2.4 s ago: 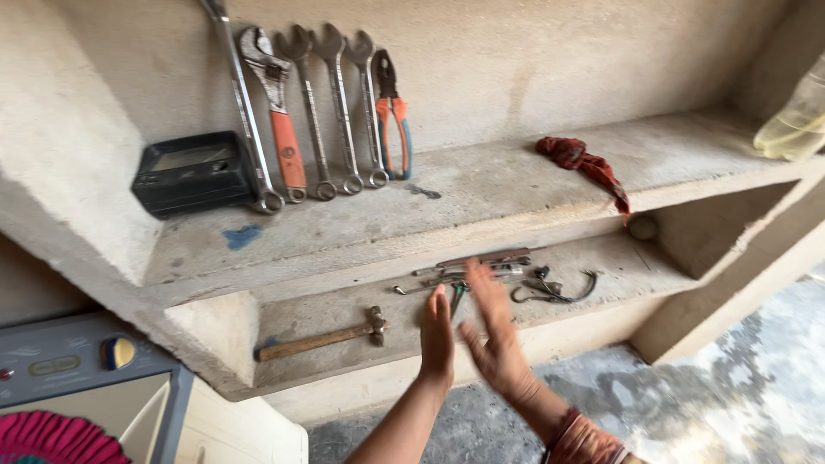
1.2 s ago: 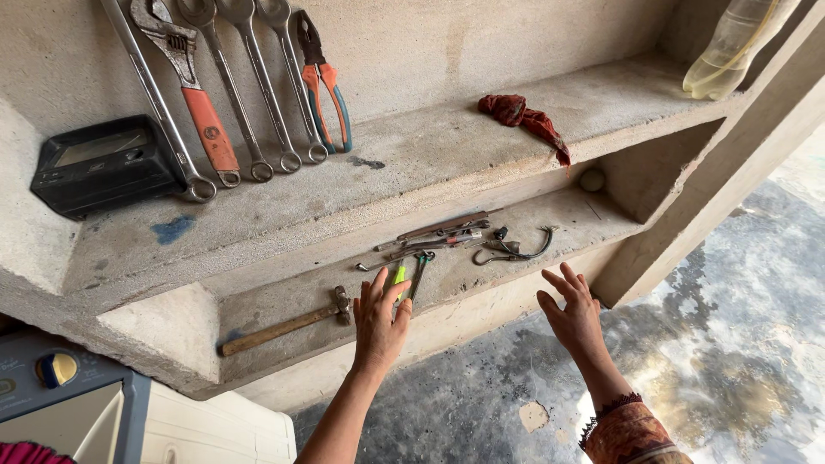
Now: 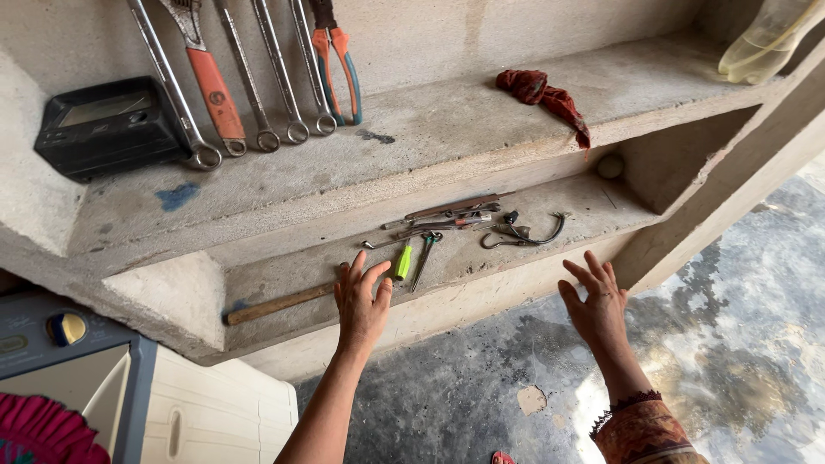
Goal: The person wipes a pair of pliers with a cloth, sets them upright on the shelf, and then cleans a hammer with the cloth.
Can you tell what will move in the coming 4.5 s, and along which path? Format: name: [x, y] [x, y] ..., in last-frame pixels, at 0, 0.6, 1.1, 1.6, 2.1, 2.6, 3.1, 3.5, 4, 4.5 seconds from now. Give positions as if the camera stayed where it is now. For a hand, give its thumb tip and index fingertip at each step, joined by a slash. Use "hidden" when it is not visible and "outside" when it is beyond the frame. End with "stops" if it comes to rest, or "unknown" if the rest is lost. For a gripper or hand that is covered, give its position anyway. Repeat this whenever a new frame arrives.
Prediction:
wooden-handled hammer: [303, 296] [303, 296] [303, 296] [303, 296] [305, 292] [299, 304] [319, 336] [370, 284] [443, 158] [458, 147]
dark red cloth: [549, 97] [549, 97] [549, 97] [549, 97] [549, 97] [549, 97] [549, 97] [549, 97] [542, 115] [687, 50]
left hand: [389, 281]/[387, 265] [334, 289]/[331, 271] [347, 299]/[342, 284] [351, 307]/[347, 293] [332, 301]/[331, 289] [330, 307]/[328, 296] [363, 330]/[358, 320] [421, 295]/[414, 270] [478, 155]/[465, 150] [505, 140]/[493, 128]
right hand: [560, 283]/[565, 263] [522, 287]/[523, 265] [486, 300]/[483, 279] [441, 313]/[435, 295] [433, 322]/[427, 307] [451, 312]/[445, 294] [471, 304]/[465, 282] [556, 181]/[554, 167] [564, 126]/[563, 118] outside

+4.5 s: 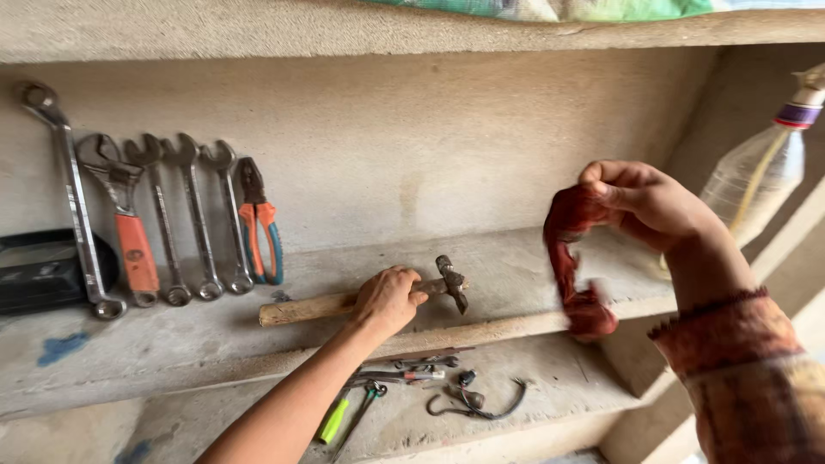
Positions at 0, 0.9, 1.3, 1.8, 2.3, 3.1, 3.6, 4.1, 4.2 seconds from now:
dark red cloth: [567, 251] [490, 237] [467, 254] [474, 259] [475, 276] [443, 268] [449, 290] [439, 281] [436, 272]
left hand: [426, 294]/[418, 278] [448, 212]/[455, 217] [439, 244]/[455, 242] [457, 253]/[470, 247] [412, 263]/[394, 244] [408, 276]/[404, 244] stops
right hand: [589, 181]/[576, 191] [539, 246]/[526, 245] [504, 253]/[485, 254] [486, 255]/[487, 226] [474, 269]/[469, 259] [443, 260]/[442, 256] [449, 285]/[444, 283] [436, 269]/[431, 266] [437, 261]/[432, 259]

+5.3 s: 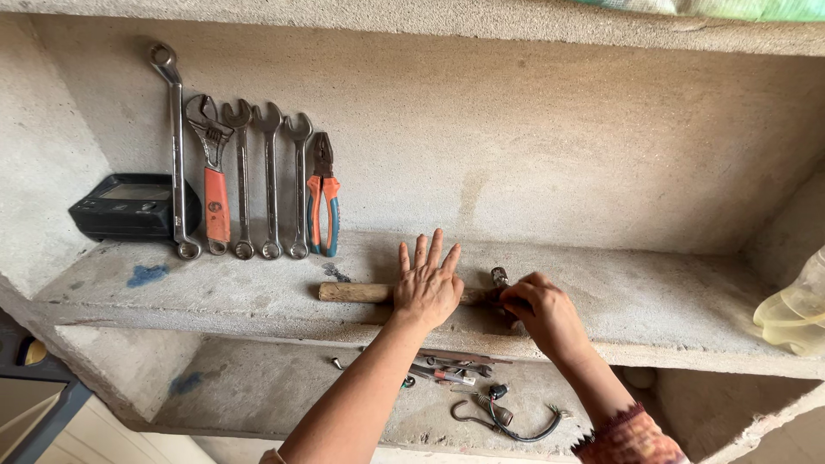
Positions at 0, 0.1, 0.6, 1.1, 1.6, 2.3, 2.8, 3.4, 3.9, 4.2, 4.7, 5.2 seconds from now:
dark red cloth: [504, 305] [504, 295] [497, 279] [512, 305] [503, 283] [516, 310] [514, 324] [509, 308] [518, 323] [521, 326] [566, 324] [565, 319]
left hand: [455, 277]/[455, 243] [454, 277]/[456, 244] [452, 277]/[454, 244] [473, 278]/[457, 249] [486, 310]/[463, 277] [484, 308]/[465, 273] [483, 310]/[467, 276] [482, 316]/[470, 276] [479, 314]/[460, 271] [474, 312]/[458, 283] [475, 303]/[453, 289] [482, 286]/[454, 294]
right hand: [508, 303]/[506, 296] [506, 294]/[503, 288] [502, 276]/[499, 272] [513, 308]/[511, 296] [508, 277]/[509, 273] [513, 309]/[511, 300] [512, 332]/[512, 321] [511, 301]/[510, 295] [513, 317]/[514, 311] [519, 332]/[518, 323] [569, 326]/[565, 314] [567, 320]/[565, 310]

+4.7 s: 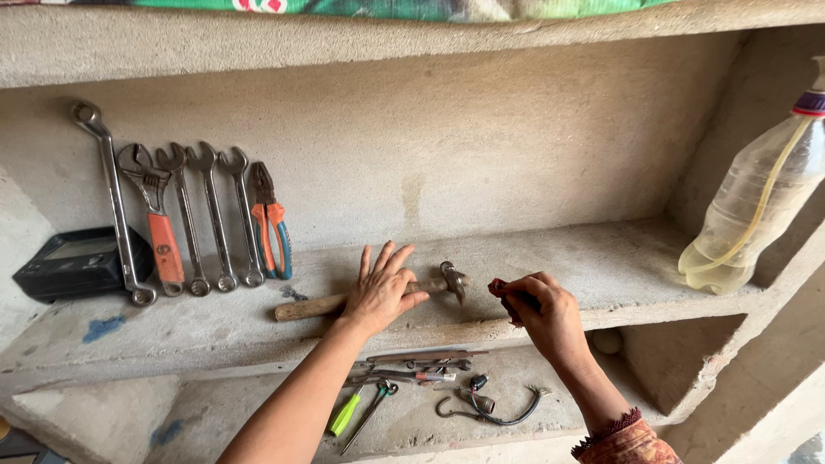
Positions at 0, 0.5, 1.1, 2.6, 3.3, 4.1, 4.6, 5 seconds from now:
dark red cloth: [507, 298] [506, 294] [465, 285] [455, 272] [436, 258] [462, 288] [456, 283] [460, 279]
left hand: [428, 295]/[408, 287] [431, 278]/[408, 291] [429, 278]/[417, 282] [432, 289]/[417, 283] stops
right hand: [509, 299]/[505, 290] [507, 294]/[506, 286] [464, 281]/[462, 272] [454, 272]/[455, 264] [435, 253]/[433, 252] [466, 287]/[461, 285] [454, 277]/[451, 274] [460, 278]/[456, 273]

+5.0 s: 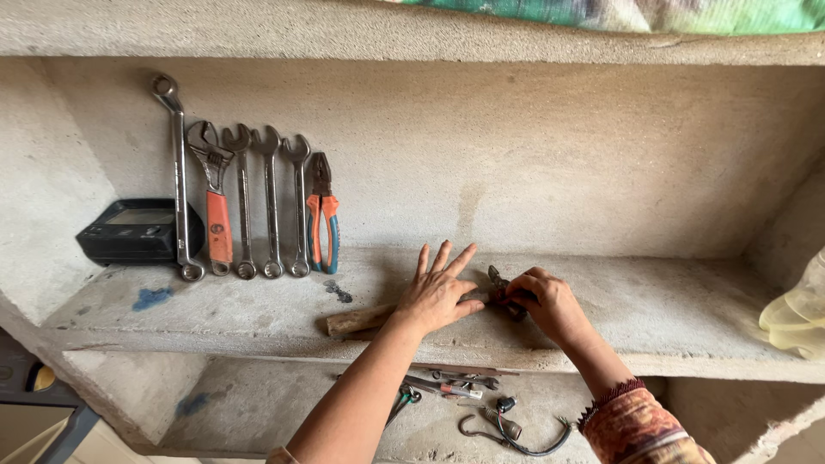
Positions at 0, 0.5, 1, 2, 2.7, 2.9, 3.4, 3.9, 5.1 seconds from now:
wooden-handled hammer: [420, 308] [416, 309] [448, 267] [455, 242] [424, 246] [428, 239] [424, 237] [403, 232] [334, 237]
dark red cloth: [513, 298] [580, 308] [617, 279] [515, 191] [464, 179] [465, 179] [456, 177] [425, 166] [392, 232]
left hand: [480, 309]/[466, 294] [485, 309]/[467, 299] [508, 245]/[493, 221] [476, 224]/[462, 192] [461, 119]/[445, 144] [459, 123]/[446, 147] [445, 114]/[436, 145] [409, 106]/[409, 131] [340, 124]/[381, 155]
right hand: [514, 297]/[510, 291] [591, 295]/[591, 292] [643, 264]/[628, 266] [516, 204]/[519, 170] [467, 168]/[490, 171] [474, 180]/[494, 192] [467, 188]/[483, 193] [426, 154]/[444, 150] [396, 181]/[373, 216]

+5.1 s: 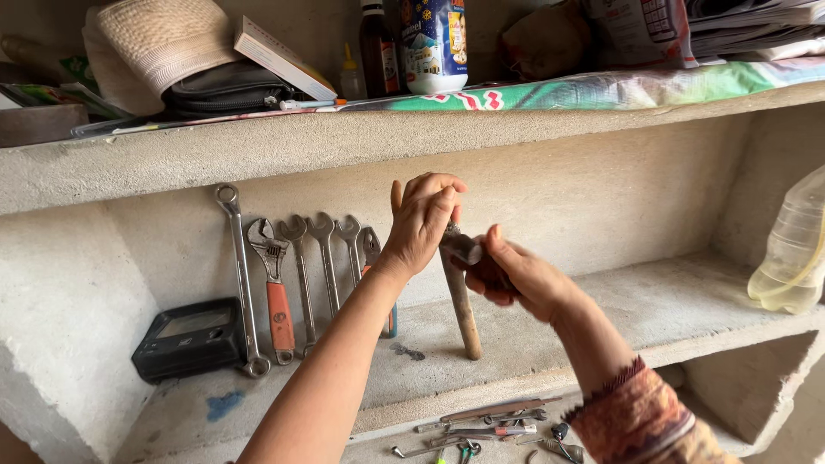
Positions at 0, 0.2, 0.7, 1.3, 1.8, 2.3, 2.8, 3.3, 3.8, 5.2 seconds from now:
wooden-handled hammer: [458, 286] [455, 288] [450, 280] [487, 271] [488, 277] [500, 284] [505, 290] [504, 291] [500, 290] [486, 268]
dark red cloth: [487, 275] [486, 282] [515, 223] [489, 193] [508, 280] [504, 259] [497, 245] [486, 243] [478, 254] [475, 301]
left hand: [445, 193]/[457, 214] [451, 197]/[449, 215] [434, 195]/[424, 196] [487, 181]/[474, 179] [484, 186]/[472, 184] [508, 192]/[497, 194] [511, 190]/[506, 189] [508, 187]/[498, 191] [499, 186]/[492, 187] [486, 188]/[483, 191]
right hand: [488, 231]/[460, 266] [500, 247]/[460, 273] [500, 229]/[508, 203] [496, 177]/[488, 191] [520, 252]/[514, 259] [519, 246]/[506, 234] [475, 245]/[481, 228] [464, 250]/[469, 237] [459, 263]/[465, 257] [460, 315]/[458, 306]

